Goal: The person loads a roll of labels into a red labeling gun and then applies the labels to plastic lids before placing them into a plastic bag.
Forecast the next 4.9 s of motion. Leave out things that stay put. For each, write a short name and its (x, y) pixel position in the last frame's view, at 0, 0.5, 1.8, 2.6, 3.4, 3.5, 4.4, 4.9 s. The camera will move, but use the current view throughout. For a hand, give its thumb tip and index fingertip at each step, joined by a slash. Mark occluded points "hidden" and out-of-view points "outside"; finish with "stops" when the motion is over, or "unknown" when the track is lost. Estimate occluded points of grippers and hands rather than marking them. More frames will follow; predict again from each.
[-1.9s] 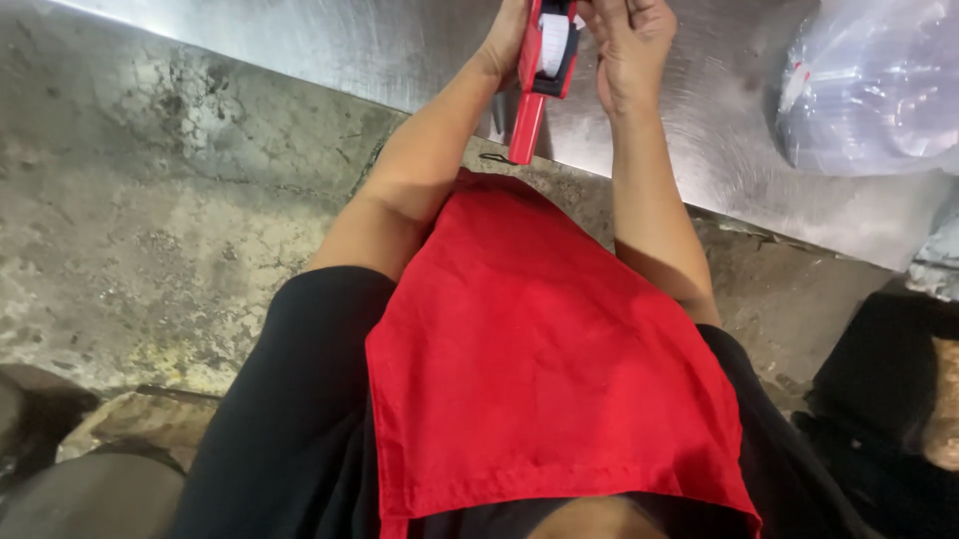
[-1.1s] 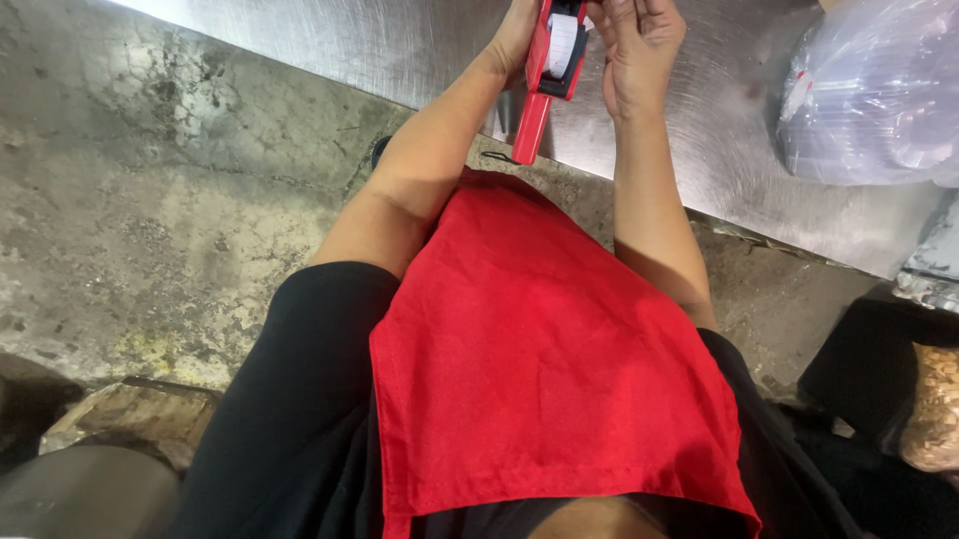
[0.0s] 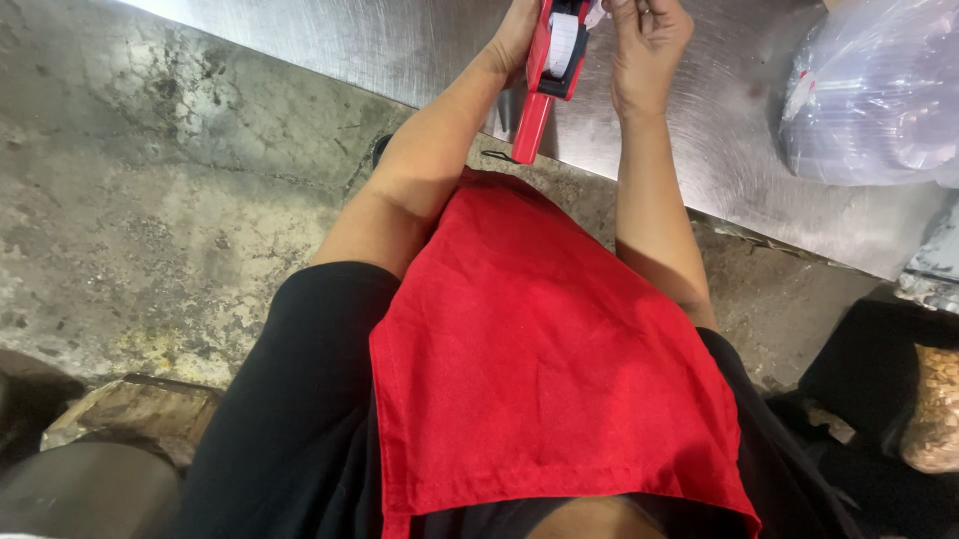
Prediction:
red labeling gun: (556, 52) (558, 56) (680, 87) (701, 112) (599, 133) (596, 131) (592, 132) (589, 134)
left hand: outside/(586, 14) outside/(585, 7) outside outside/(720, 8) (599, 14)/(637, 51) (595, 16)/(635, 49) (585, 16)/(630, 57) (582, 19)/(627, 65)
right hand: outside outside (622, 144)/(627, 122) (632, 153)/(658, 122) (667, 113)/(677, 78) (662, 107)/(673, 74) (664, 103)/(674, 77) (662, 107)/(671, 82)

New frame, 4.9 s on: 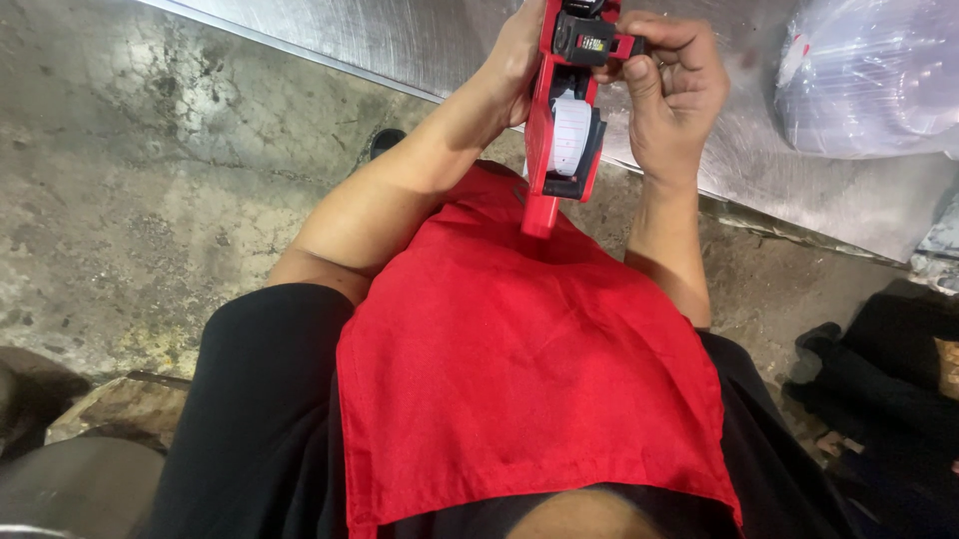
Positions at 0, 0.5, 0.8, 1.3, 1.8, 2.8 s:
left hand: outside/(602, 27) outside/(599, 22) outside/(590, 18) stops

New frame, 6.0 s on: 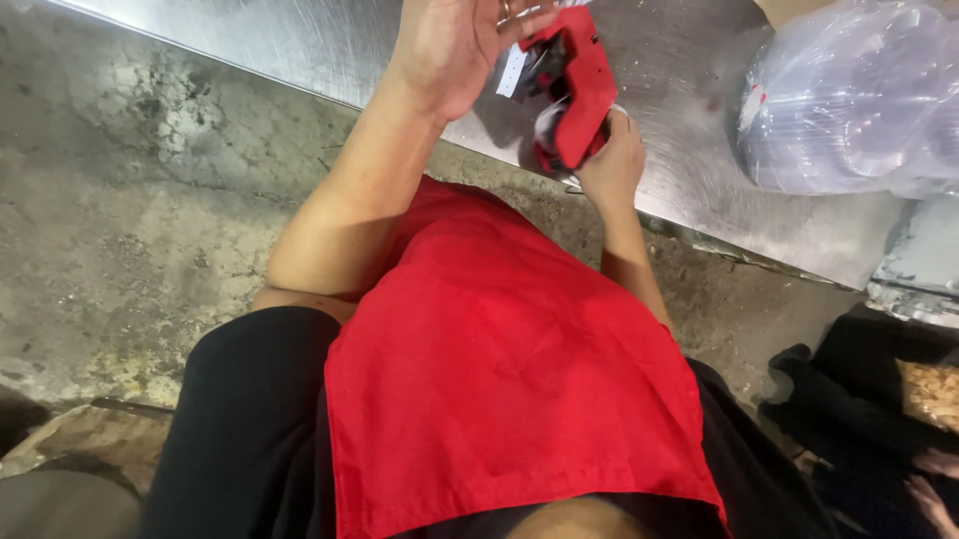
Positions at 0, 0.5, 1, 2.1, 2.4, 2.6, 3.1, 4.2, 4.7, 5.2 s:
red labeling gun: (575, 87) (561, 91) (562, 104) stops
bag of clear plastic lids: (854, 99) (854, 99) (854, 99) (854, 99) (854, 99) (854, 99) (854, 99) (854, 99) (854, 99) (843, 130)
small white labels: hidden hidden hidden (675, 169) (695, 271) (713, 302) (710, 298) outside hidden hidden
right hand: (573, 139)/(598, 110) (562, 155)/(594, 113) (743, 118)/(781, 140) (719, 296)/(784, 282) (693, 282)/(713, 278) (712, 321)/(724, 321) (716, 313)/(729, 307) outside (712, 66)/(726, 33) (898, 143)/(912, 140)

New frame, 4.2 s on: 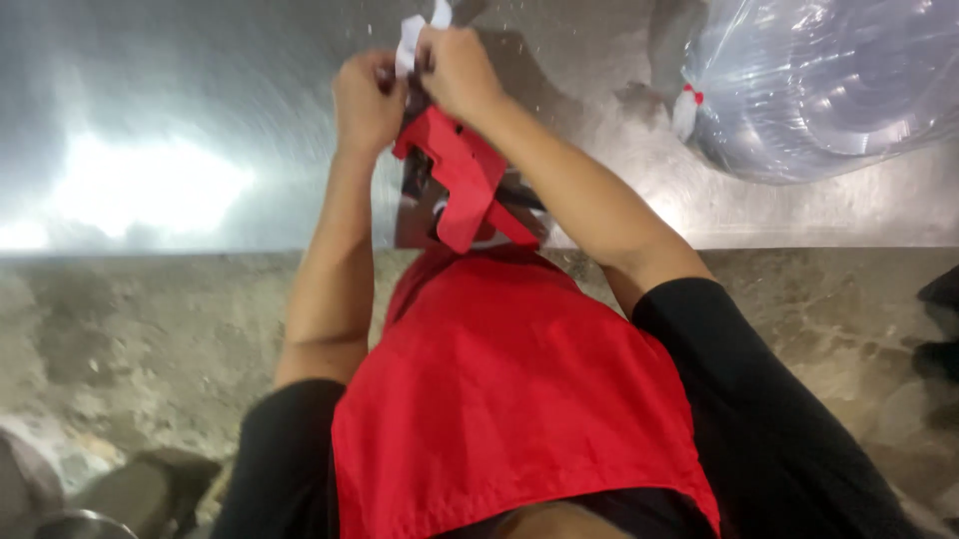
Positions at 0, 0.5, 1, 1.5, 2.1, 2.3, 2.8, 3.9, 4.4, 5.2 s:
bag of clear plastic lids: (824, 82) (824, 82) (830, 93) (912, 23) (869, 60) (825, 78) (185, 204) (16, 108) (20, 119) (51, 120)
tangled white label backing strip: (418, 36) (408, 74) stops
left hand: (398, 82)/(398, 61) (443, 46)/(430, 8) (780, 77)/outside (664, 151)/(622, 117) (732, 160)/(666, 106) (672, 123)/(598, 68) (194, 261)/(73, 196) outside outside/(7, 132) (28, 186)/(0, 159)
right hand: (423, 70)/(422, 62) (598, 90)/(595, 57) (926, 71)/(944, 65) (934, 84)/outside outside outside outside (77, 111)/(70, 114) (57, 126)/(81, 99) (20, 153)/(45, 148)

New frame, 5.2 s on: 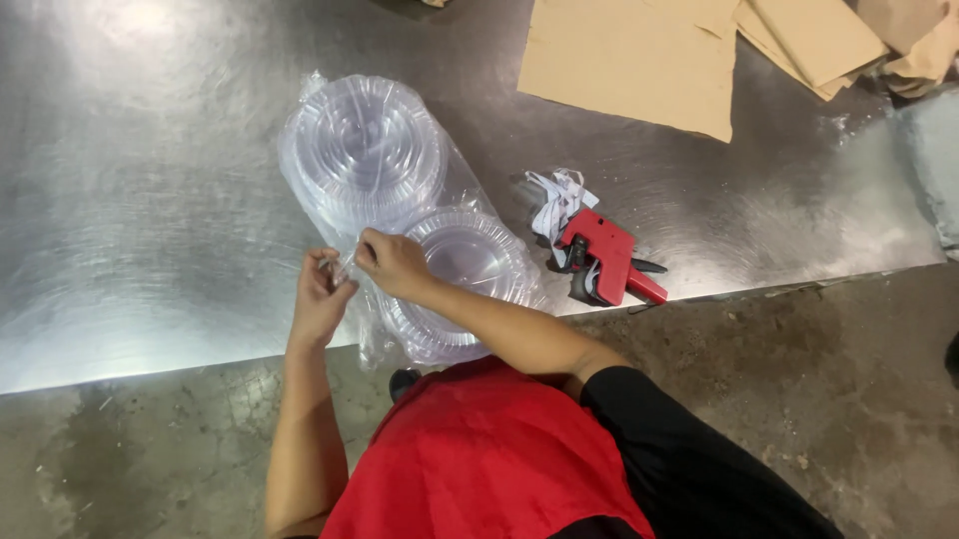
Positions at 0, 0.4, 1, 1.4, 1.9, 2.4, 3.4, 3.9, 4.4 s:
bag of clear plastic lids: (405, 217) (404, 218) (402, 227) (411, 218) (412, 209) (413, 268) (387, 306) (411, 294) (395, 301)
left hand: (354, 274)/(341, 257) (337, 283)/(340, 269) (339, 269)/(346, 265) (351, 255)/(353, 247) (329, 289)/(329, 299) (245, 325)/(262, 291) (280, 325)/(278, 354) (282, 312)/(273, 331) unknown
right hand: (355, 252)/(365, 250) (354, 281)/(358, 274) (348, 262)/(349, 259) (360, 259)/(358, 267) (395, 236)/(379, 233) unknown

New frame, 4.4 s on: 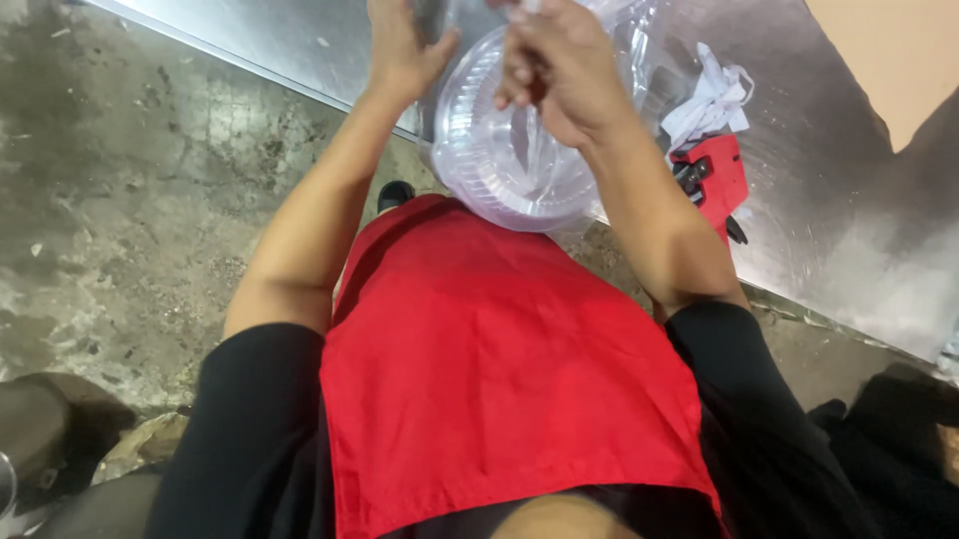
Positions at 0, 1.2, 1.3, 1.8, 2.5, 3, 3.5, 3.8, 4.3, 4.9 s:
bag of clear plastic lids: (539, 112) (425, 100) (416, 101) (438, 96) (457, 102) (467, 105) (468, 100) (461, 101) (442, 49) (706, 65)
right hand: (513, 19)/(511, 41) (461, 119)/(422, 100) (460, 144)/(435, 135) (476, 189)/(493, 163) (488, 192)/(519, 191) (505, 160)/(541, 147) (497, 162)/(532, 151) (513, 163)/(536, 146) (541, 104)/(560, 98) (769, 86)/outside

